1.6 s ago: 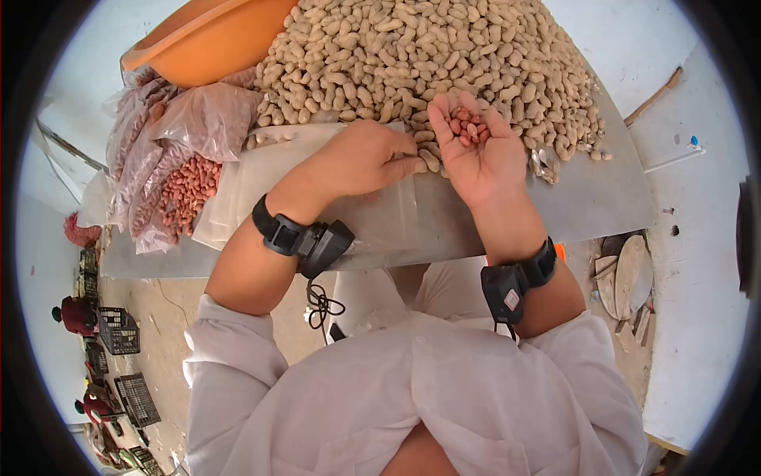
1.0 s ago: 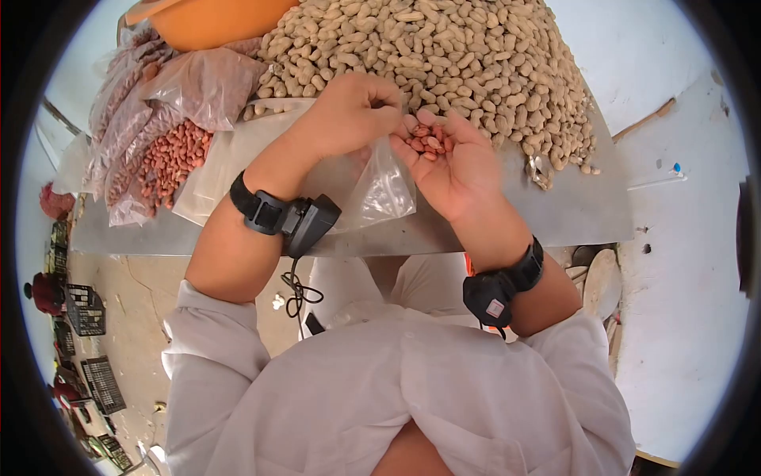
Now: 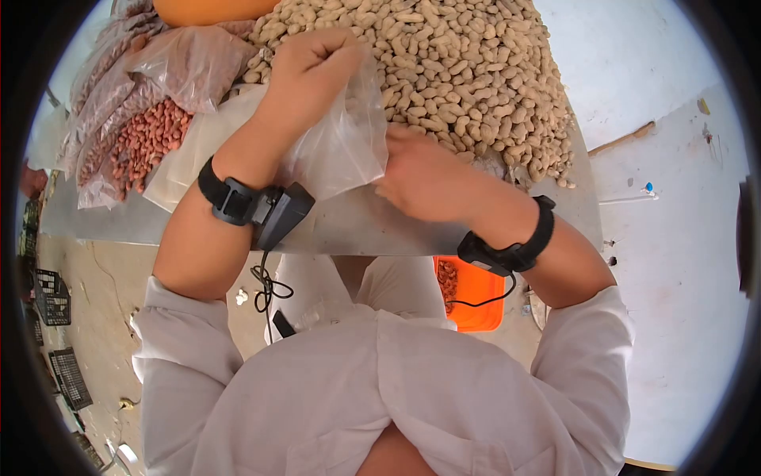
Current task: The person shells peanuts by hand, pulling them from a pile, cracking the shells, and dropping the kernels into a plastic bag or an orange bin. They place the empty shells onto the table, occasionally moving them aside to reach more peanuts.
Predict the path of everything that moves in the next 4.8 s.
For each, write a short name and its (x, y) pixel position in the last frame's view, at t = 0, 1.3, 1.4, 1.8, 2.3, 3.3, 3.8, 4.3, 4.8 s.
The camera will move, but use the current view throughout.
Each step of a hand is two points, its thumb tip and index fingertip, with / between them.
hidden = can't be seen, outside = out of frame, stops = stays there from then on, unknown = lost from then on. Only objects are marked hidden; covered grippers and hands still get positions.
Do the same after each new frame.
clear plastic bag: (342, 140) (348, 170) stops
peanut pod: hidden hidden hidden hidden (437, 84) (423, 75) (433, 80) (428, 77) (426, 75)
left hand: (362, 53)/(344, 72) (384, 59)/(390, 79) (383, 63)/(388, 79) (396, 81)/(405, 85) (429, 81)/(428, 71) (411, 79)/(418, 65) (422, 93)/(423, 83) (422, 92)/(420, 93) (418, 85)/(418, 87)
right hand: (384, 181)/(371, 172) (435, 119)/(434, 110) (432, 125)/(429, 114) (417, 125)/(412, 121) (450, 100)/(442, 95) (437, 84)/(433, 69) (439, 80)/(435, 76) (430, 79)/(424, 79) (432, 75)/(419, 78)

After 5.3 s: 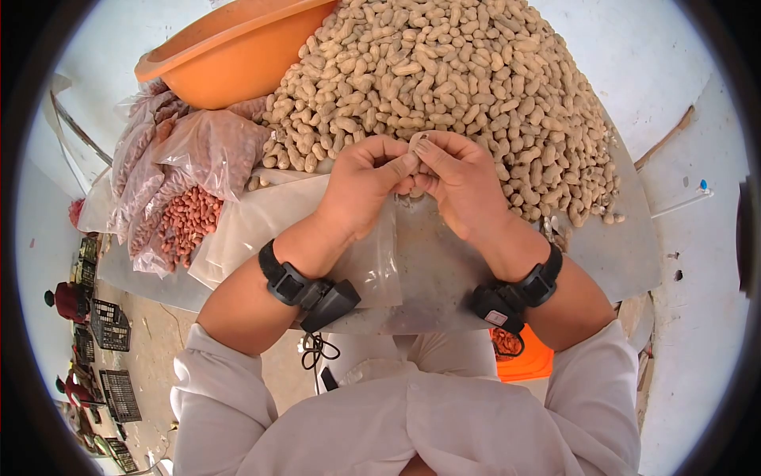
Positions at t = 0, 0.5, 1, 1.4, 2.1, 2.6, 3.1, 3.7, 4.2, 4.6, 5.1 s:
peanut pod: (419, 143) (408, 144) (414, 143) (415, 142) (389, 170) (413, 137) (407, 146) (413, 137) (396, 163) (413, 142) (543, 224)
small bunch of red peanut kernels: hidden hidden (400, 139) (395, 136) (378, 167) hidden hidden hidden hidden (383, 178) hidden
left hand: (411, 154)/(415, 155) (407, 153)/(414, 159) (405, 147)/(407, 163) (402, 146)/(406, 159) (379, 136)/(389, 152) (404, 150)/(414, 153) (410, 164)/(412, 168) (405, 156)/(408, 164) (391, 153)/(396, 155) (397, 152)/(405, 167) (394, 148)/(411, 152)
right hand: (421, 145)/(414, 148) (417, 165)/(412, 151) (417, 158)/(407, 151) (420, 153)/(406, 145) (407, 172)/(395, 161) (422, 151)/(418, 138) (421, 169)/(417, 156) (422, 153)/(418, 148) (411, 170)/(407, 159) (418, 159)/(419, 151) (564, 235)/(557, 228)

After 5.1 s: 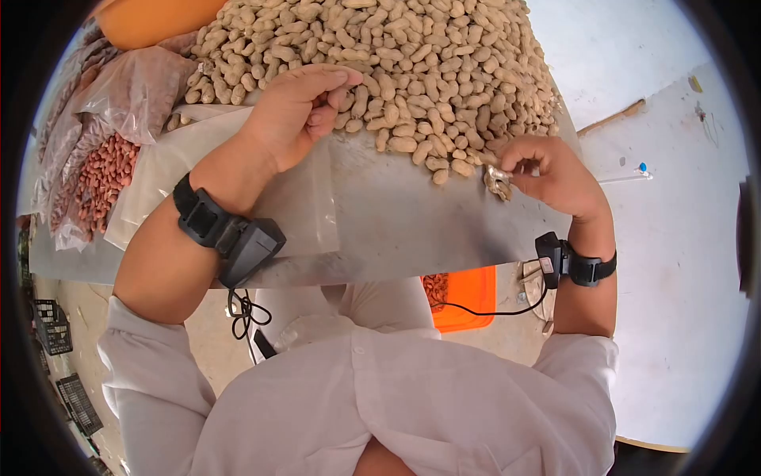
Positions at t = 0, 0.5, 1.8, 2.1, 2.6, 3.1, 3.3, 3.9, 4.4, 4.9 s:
peanut pod: (463, 169) (463, 168) (371, 70) (359, 79) (365, 85) (365, 90) (364, 91) (374, 79) (368, 78) (366, 88)
left hand: (340, 72)/(358, 79) (339, 73)/(357, 79) (367, 72)/(374, 70) (366, 82)/(373, 86) (368, 89)/(376, 98) (374, 100)/(368, 114) (368, 102)/(368, 115) (359, 76)/(373, 84) (344, 80)/(363, 85) (352, 88)/(356, 104)
right hand: (517, 180)/(510, 172) (480, 173)/(481, 165) (380, 89)/(384, 73) (369, 90)/(369, 79) (368, 96)/(357, 77) (368, 110)/(363, 73) (362, 111)/(357, 84) (368, 99)/(363, 65) (380, 93)/(366, 62) (384, 89)/(365, 65)

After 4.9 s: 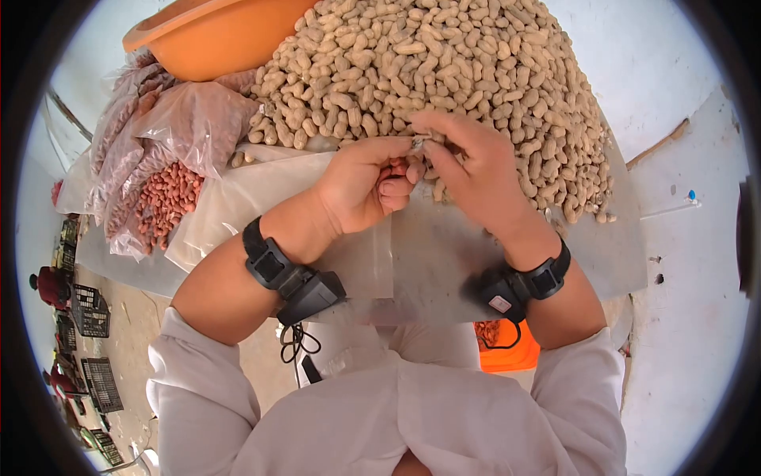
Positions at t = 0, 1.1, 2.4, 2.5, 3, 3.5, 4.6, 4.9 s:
peanut pod: hidden (433, 171) (425, 136) (423, 135) (424, 141) (416, 136) stops
small bunch of red peanut kernels: (392, 170) hidden (383, 148) (382, 147) (387, 155) (382, 152) (383, 151) hidden
left hand: (407, 143)/(411, 159) (391, 123)/(407, 123) (426, 152)/(427, 139) (421, 154)/(421, 142) (420, 160)/(412, 160) (415, 151)/(416, 151) (425, 152)/(430, 128) (420, 139)/(429, 134)
right hand: (437, 146)/(418, 123) (450, 174)/(441, 173) (435, 130)/(424, 128) (434, 133)/(422, 131) (427, 141)/(421, 142) (424, 143)/(417, 137) (427, 142)/(414, 136) (425, 143)/(411, 134)

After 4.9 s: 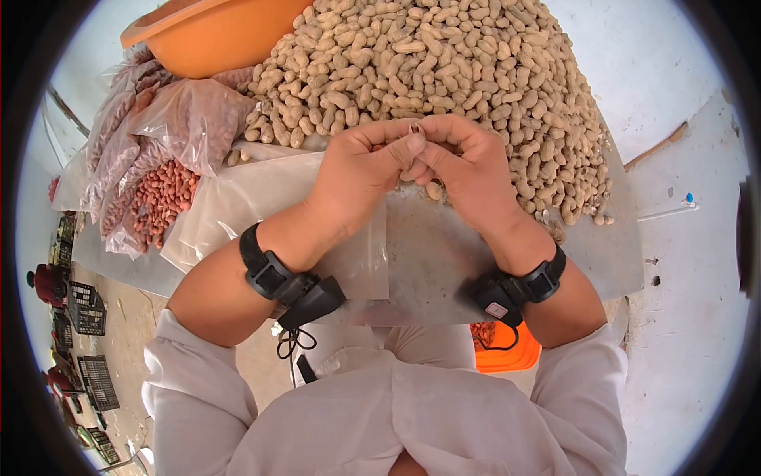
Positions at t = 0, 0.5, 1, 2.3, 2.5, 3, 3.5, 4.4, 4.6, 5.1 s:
peanut pod: (416, 132) (415, 138) (418, 138) (413, 146) (411, 149) (438, 137) (547, 222) hidden hidden hidden
peanut pod: hidden hidden hidden hidden hidden hidden (490, 233) (488, 232) (471, 217) (491, 181)
left hand: (418, 139)/(428, 134) (410, 134)/(418, 144) (410, 134)/(417, 141) (400, 143)/(402, 156) (400, 151)/(404, 155) (402, 153)/(420, 151) (397, 151)/(417, 146) (402, 147)/(418, 144) stops
right hand: (423, 144)/(409, 135) (419, 149)/(412, 129) (420, 146)/(420, 127) (428, 149)/(420, 138) (426, 151)/(418, 140) (459, 123)/(452, 108) (560, 216)/(549, 213) (497, 230)/(502, 215) (492, 230)/(484, 215) (497, 189)/(495, 174)

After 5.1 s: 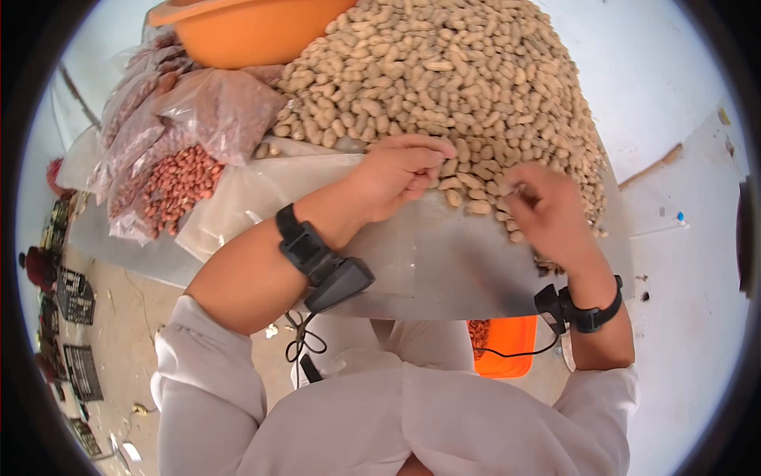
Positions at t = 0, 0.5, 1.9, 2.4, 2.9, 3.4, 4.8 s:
peanut pod: (511, 190) (452, 136) (444, 151) (446, 142) (439, 140) (435, 152) (548, 227)
left hand: (441, 154)/(453, 155) (441, 138)/(450, 137) (446, 153)/(446, 148) (439, 143)/(443, 143) (428, 138)/(442, 137) (420, 138)/(413, 154) (422, 124)/(430, 137)
right hand: (517, 197)/(516, 185) (453, 146)/(460, 138) (451, 163)/(447, 158) (454, 147)/(442, 154) (451, 152)/(444, 145) (452, 161)/(448, 147) (546, 236)/(543, 222)

